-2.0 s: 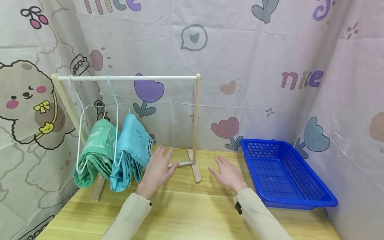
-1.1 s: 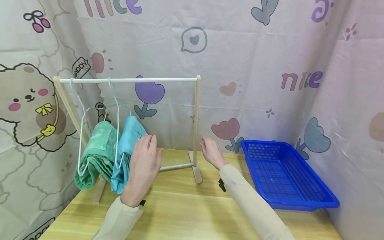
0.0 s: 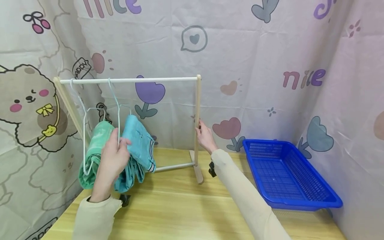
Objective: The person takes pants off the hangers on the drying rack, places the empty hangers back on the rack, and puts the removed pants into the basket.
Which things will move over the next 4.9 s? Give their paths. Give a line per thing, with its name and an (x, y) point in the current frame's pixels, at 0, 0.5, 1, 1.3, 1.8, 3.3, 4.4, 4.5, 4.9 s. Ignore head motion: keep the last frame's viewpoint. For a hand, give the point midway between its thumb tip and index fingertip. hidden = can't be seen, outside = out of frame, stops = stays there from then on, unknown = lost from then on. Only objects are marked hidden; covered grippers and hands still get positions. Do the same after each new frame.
light blue pants: (137, 151) (140, 150) (145, 150) (148, 148) (152, 139) (171, 149) (166, 150) (167, 150) (171, 137)
light blue hanger: (120, 115) (123, 115) (127, 114) (133, 113) (138, 107) (159, 117) (147, 121) (146, 122) (151, 122)
left hand: (113, 131) (117, 130) (118, 130) (121, 131) (126, 127) (143, 141) (133, 146) (132, 147) (139, 148)
right hand: (192, 123) (192, 124) (193, 124) (192, 124) (192, 124) (181, 157) (177, 146) (178, 143) (182, 128)

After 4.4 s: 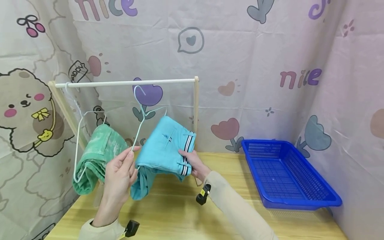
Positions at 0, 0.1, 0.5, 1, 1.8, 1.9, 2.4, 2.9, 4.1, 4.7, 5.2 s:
light blue pants: (164, 152) (164, 152) (169, 139) (175, 138) (191, 132) (190, 133) (192, 137) (209, 132) (229, 133) (252, 125) (260, 120)
light blue hanger: (145, 123) (144, 124) (148, 124) (156, 134) (153, 148) (153, 149) (152, 147) (155, 145) (157, 139) (157, 140) (154, 139)
left hand: (131, 148) (130, 150) (137, 150) (146, 156) (141, 166) (141, 166) (141, 165) (142, 164) (143, 160) (142, 161) (139, 162)
right hand: (176, 147) (176, 145) (180, 129) (183, 123) (202, 108) (204, 107) (218, 104) (234, 108) (249, 109) (274, 106) (282, 101)

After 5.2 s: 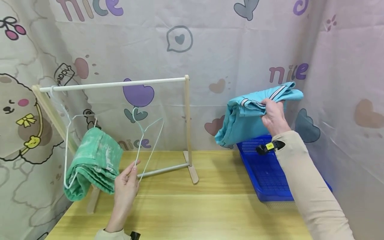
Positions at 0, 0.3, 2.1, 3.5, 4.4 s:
light blue pants: (251, 117) (257, 116) (268, 155) (270, 161) (274, 164)
right hand: (271, 97) (277, 96) (290, 133) (281, 173) (264, 174)

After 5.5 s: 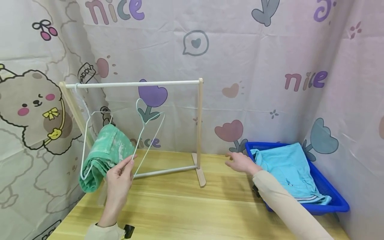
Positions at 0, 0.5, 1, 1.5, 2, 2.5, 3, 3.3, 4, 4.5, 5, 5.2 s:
green tie-dye pants: (106, 155) (106, 155) (106, 155) (106, 155) (106, 155) (106, 155) (106, 155) (106, 155) (106, 155) (106, 155) (106, 155) (115, 156)
light blue hanger: (146, 133) (143, 131) (143, 130) (140, 127) (135, 123) (127, 116) (127, 116) (131, 119) (132, 119) (134, 123) stops
left hand: (129, 158) (127, 156) (126, 155) (124, 153) (118, 148) (111, 139) (114, 132) (118, 134) (131, 139) (105, 142) (79, 146) (80, 144)
right hand: (222, 160) (208, 149) (198, 134) (195, 125) stops

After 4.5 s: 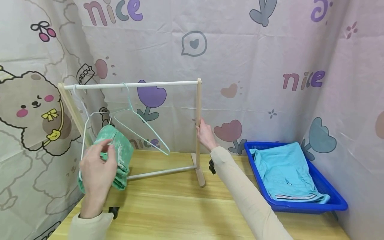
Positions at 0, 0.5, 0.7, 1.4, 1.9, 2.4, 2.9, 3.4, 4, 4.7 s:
green tie-dye pants: (116, 155) (116, 155) (112, 156) (113, 156) (115, 153) (115, 148) (116, 149) (127, 158) (138, 161) (140, 162)
white hanger: (91, 125) (91, 124) (92, 124) (93, 124) (96, 121) (96, 116) (97, 117) (111, 129) (122, 130) (122, 130)
left hand: (104, 143) (78, 146) (79, 145) (86, 141) (88, 139) (88, 136) (89, 141) (102, 148) (114, 147) (117, 148)
right hand: (193, 123) (193, 123) (193, 123) (193, 123) (193, 124) (193, 124) (193, 123) (193, 124) (194, 129) (158, 172)

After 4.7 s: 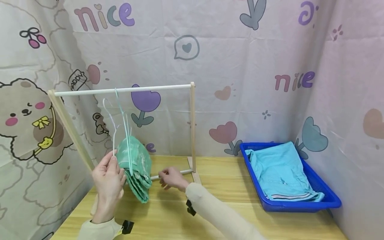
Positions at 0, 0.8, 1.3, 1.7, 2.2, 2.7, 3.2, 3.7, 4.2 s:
green tie-dye pants: (134, 167) (141, 164) (145, 157) (145, 151) (148, 140) (151, 136) (166, 138) (186, 145) (194, 142)
white hanger: (116, 135) (118, 136) (120, 138) (126, 139) (124, 146) (122, 152) (116, 155) (113, 153) (113, 151)
left hand: (110, 153) (110, 155) (111, 157) (117, 158) (117, 165) (115, 172) (105, 172) (103, 170) (102, 169)
right hand: (153, 176) (147, 169) (151, 150) (148, 140) (152, 132) (155, 125) (166, 121) (182, 127) (195, 124)

